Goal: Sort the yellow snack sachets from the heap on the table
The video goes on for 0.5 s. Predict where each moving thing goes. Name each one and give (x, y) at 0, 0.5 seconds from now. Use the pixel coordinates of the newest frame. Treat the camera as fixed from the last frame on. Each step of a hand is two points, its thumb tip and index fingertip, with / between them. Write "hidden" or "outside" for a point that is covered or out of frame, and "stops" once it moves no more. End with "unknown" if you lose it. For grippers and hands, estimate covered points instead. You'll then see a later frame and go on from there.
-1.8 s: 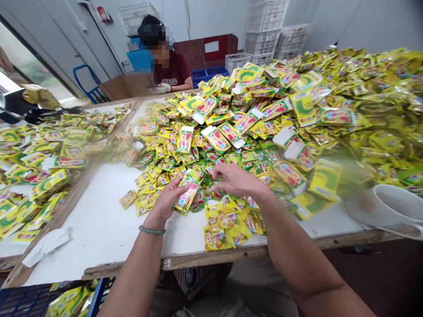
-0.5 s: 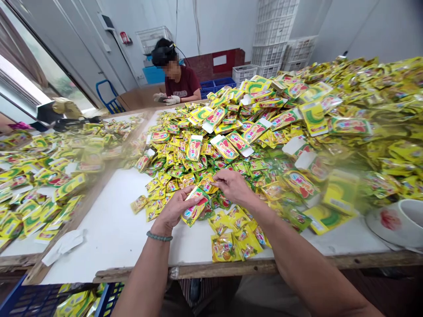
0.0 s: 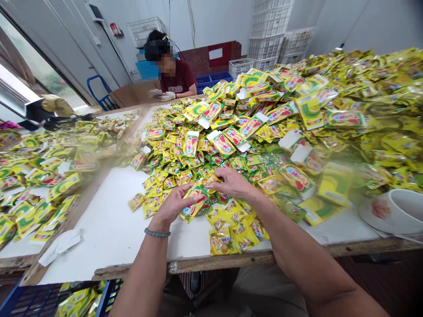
right hand: (205, 185)/(222, 183) (204, 183)/(208, 183)

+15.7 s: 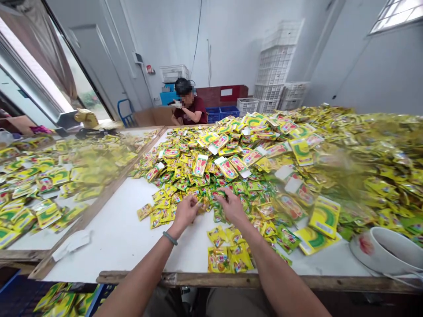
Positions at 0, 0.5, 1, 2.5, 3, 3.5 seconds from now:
yellow carton with open white flap: (239, 166) (239, 166) (239, 166) (239, 166) (233, 165) (244, 187)
left hand: (203, 204)/(197, 206) (208, 200)/(201, 202) (204, 205)/(201, 193) (210, 201)/(208, 206) (213, 203)/(209, 203) (215, 204)/(209, 202)
right hand: (216, 196)/(215, 192) (212, 199)/(212, 196) (211, 200)/(214, 195) (296, 158)/(295, 160) (225, 165)/(227, 165) (245, 196)/(250, 201)

